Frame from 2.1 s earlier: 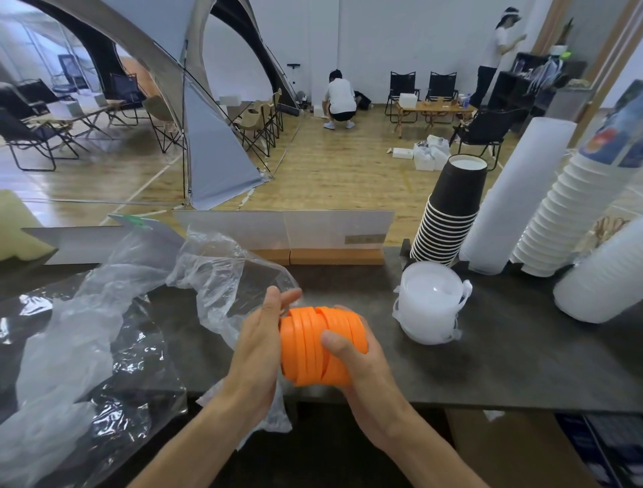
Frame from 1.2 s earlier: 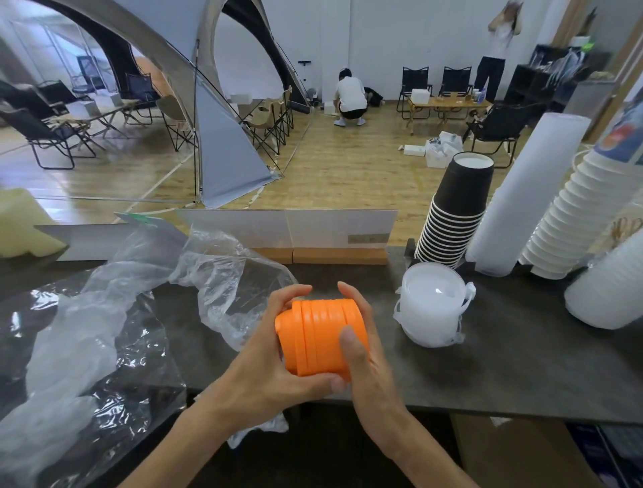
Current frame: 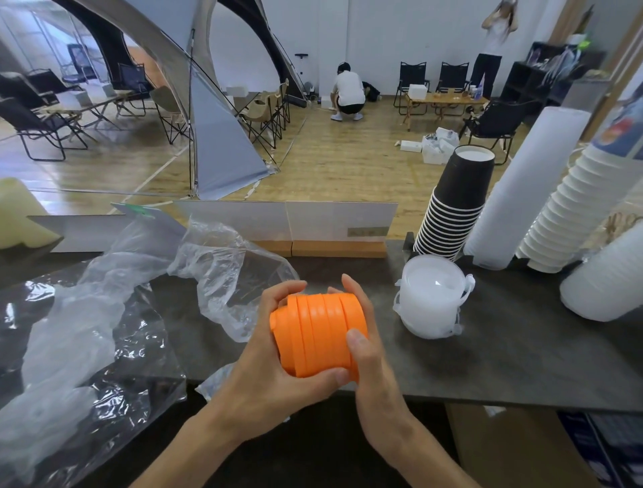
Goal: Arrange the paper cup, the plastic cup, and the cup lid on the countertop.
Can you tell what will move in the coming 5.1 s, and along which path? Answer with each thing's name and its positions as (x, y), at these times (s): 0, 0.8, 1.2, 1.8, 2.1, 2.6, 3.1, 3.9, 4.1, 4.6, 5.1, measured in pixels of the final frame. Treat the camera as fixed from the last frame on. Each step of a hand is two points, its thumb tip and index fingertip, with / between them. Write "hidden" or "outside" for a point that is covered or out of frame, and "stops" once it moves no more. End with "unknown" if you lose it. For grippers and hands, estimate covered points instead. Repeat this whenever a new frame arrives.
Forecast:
stack of orange lids: (318, 334) (567, 360) (540, 289) (495, 274) (482, 279) (397, 266) (389, 267) stops
stack of translucent lids: (432, 297) (432, 297) (432, 297) (432, 297) (432, 297) (365, 303) (364, 304) (344, 338) (346, 340) (345, 347) (345, 354)
left hand: (345, 385)/(305, 283) (586, 436)/(542, 318) (559, 325)/(510, 276) (525, 324)/(476, 276) (509, 327)/(460, 282) (396, 315)/(344, 268) (396, 310)/(364, 248) (347, 353)/(328, 292) (359, 364)/(341, 298) (356, 361)/(342, 303) (367, 378)/(345, 306)
right hand: (345, 333)/(346, 274) (624, 350)/(577, 321) (552, 273)/(560, 257) (495, 267)/(507, 250) (480, 269)/(492, 256) (392, 258)/(409, 249) (409, 318)/(409, 306) (350, 368)/(347, 305) (352, 363)/(342, 321) (339, 388)/(351, 312) (344, 402)/(353, 302)

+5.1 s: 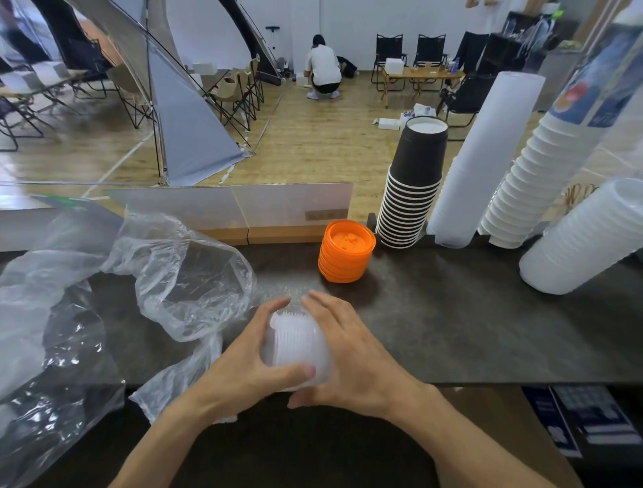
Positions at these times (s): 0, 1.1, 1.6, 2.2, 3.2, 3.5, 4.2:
stack of translucent lids: (298, 346) (288, 328) (300, 336) (308, 341) (309, 337) (306, 337) (298, 342)
left hand: (310, 373)/(292, 297) (303, 365)/(269, 289) (308, 373)/(283, 282) (314, 383)/(296, 292) (319, 378)/(298, 294) (319, 379)/(293, 293) (309, 387)/(290, 287)
right hand: (288, 400)/(300, 293) (360, 305)/(369, 284) (315, 320)/(305, 298) (320, 337)/(303, 308) (317, 337)/(308, 303) (316, 343)/(304, 303) (294, 393)/(304, 292)

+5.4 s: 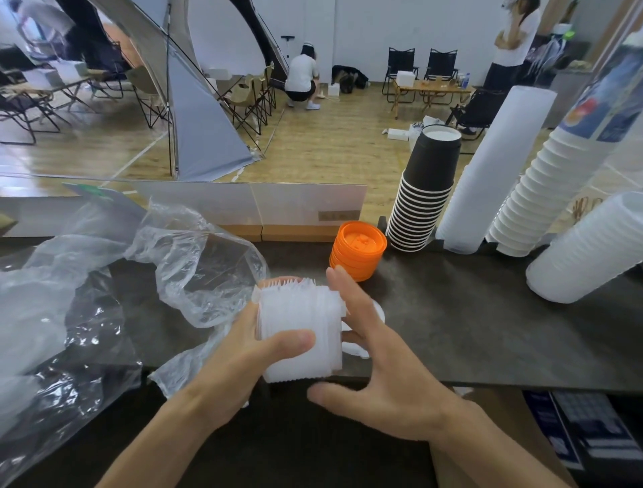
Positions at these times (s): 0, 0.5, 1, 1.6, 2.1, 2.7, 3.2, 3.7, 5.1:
stack of translucent lids: (299, 331) (322, 306) (272, 308) (270, 298) (318, 319) (332, 357) (328, 352) (327, 348) (323, 339)
small bunch of translucent lids: (362, 329) (362, 329) (362, 329) (358, 350) (369, 355) hidden hidden hidden hidden
left hand: (315, 350)/(302, 291) (355, 347)/(311, 263) (295, 337)/(253, 291) (287, 339)/(256, 284) (333, 382)/(308, 301) (327, 386)/(302, 276) (355, 408)/(301, 274) (346, 397)/(302, 279) (339, 389)/(296, 268)
right hand: (310, 388)/(331, 272) (342, 300)/(338, 288) (371, 310)/(387, 273) (353, 382)/(350, 333) (374, 328)/(323, 340) (369, 317)/(321, 334) (358, 309)/(334, 329) (357, 337)/(355, 295) (326, 396)/(355, 271)

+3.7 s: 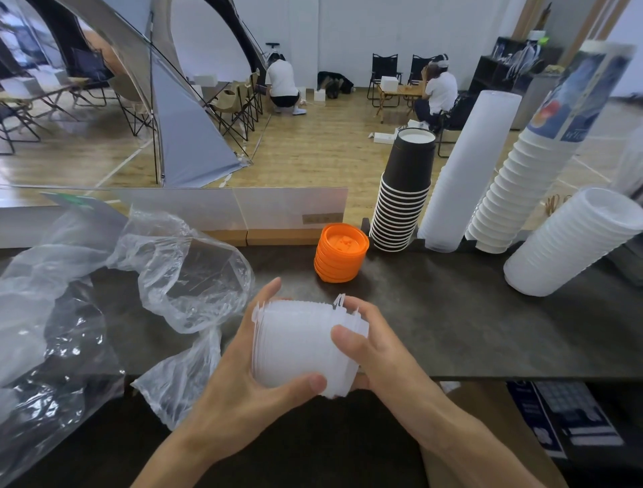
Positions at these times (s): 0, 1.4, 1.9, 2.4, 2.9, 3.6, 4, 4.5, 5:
stack of translucent lids: (306, 346) (302, 337) (298, 338) (339, 339) (433, 263) (441, 245) (450, 249) (440, 251) (425, 256)
tall stack of white lids: (571, 241) (571, 241) (571, 241) (571, 241) (571, 241) (571, 241) (542, 239) (522, 233) (522, 237)
left hand: (324, 392)/(281, 279) (316, 384)/(275, 269) (318, 380)/(278, 274) (364, 380)/(306, 270) (432, 281)/(440, 255) (482, 270)/(493, 234) (512, 275)/(526, 237) (467, 279)/(474, 243) (445, 291)/(450, 258)
right hand: (335, 334)/(335, 294) (305, 392)/(332, 270) (305, 412)/(327, 284) (336, 402)/(359, 304) (409, 294)/(446, 264) (537, 295)/(583, 289) (501, 281)/(534, 257) (486, 280)/(514, 252) (498, 289)/(528, 270)

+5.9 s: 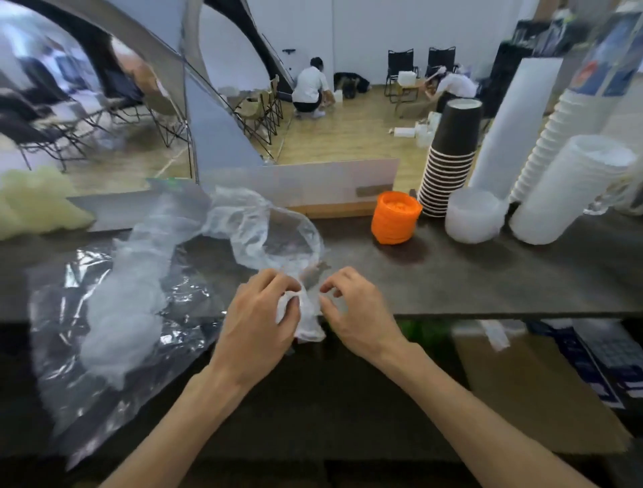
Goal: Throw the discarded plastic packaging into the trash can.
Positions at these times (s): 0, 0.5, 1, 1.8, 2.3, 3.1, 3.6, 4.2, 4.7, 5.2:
thin clear plastic sleeve: (276, 252) (275, 266) (328, 312) (383, 385) outside outside hidden hidden hidden hidden
long frosted plastic sleeve: (131, 292) (131, 292) (131, 292) (131, 292) (131, 292) (131, 292) (131, 292) (131, 292) (160, 270) (189, 248)
left hand: (297, 300)/(301, 292) (208, 308)/(210, 255) (300, 299)/(311, 316) (390, 425)/(400, 395) outside outside outside (201, 361)/(164, 305) (137, 358)/(158, 331) (173, 277)/(175, 247)
right hand: (319, 293)/(321, 288) (262, 296)/(258, 299) (307, 332)/(312, 298) (379, 416)/(398, 369) outside outside outside (236, 334)/(229, 285) (130, 289)/(157, 241) (182, 282)/(173, 282)

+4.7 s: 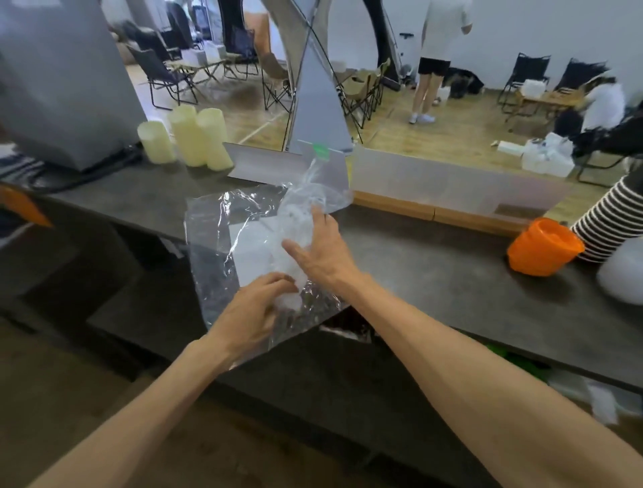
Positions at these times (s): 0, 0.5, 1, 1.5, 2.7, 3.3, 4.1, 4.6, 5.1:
long frosted plastic sleeve: (293, 231) (340, 214) (550, 323) outside hidden hidden hidden hidden hidden
clear plastic bag with white label: (256, 264) (256, 264) (256, 264) (256, 264) (256, 264) (256, 260) (345, 310) outside outside
left hand: (277, 306)/(299, 289) (332, 246)/(336, 218) (520, 315)/(520, 300) outside (335, 299)/(335, 282) (254, 292)/(270, 287) (363, 360)/(360, 273) outside outside
right hand: (286, 244)/(312, 206) (342, 253)/(335, 251) (527, 345)/(542, 300) outside (442, 329)/(435, 308) (311, 270)/(327, 255) (405, 316)/(398, 287) outside outside

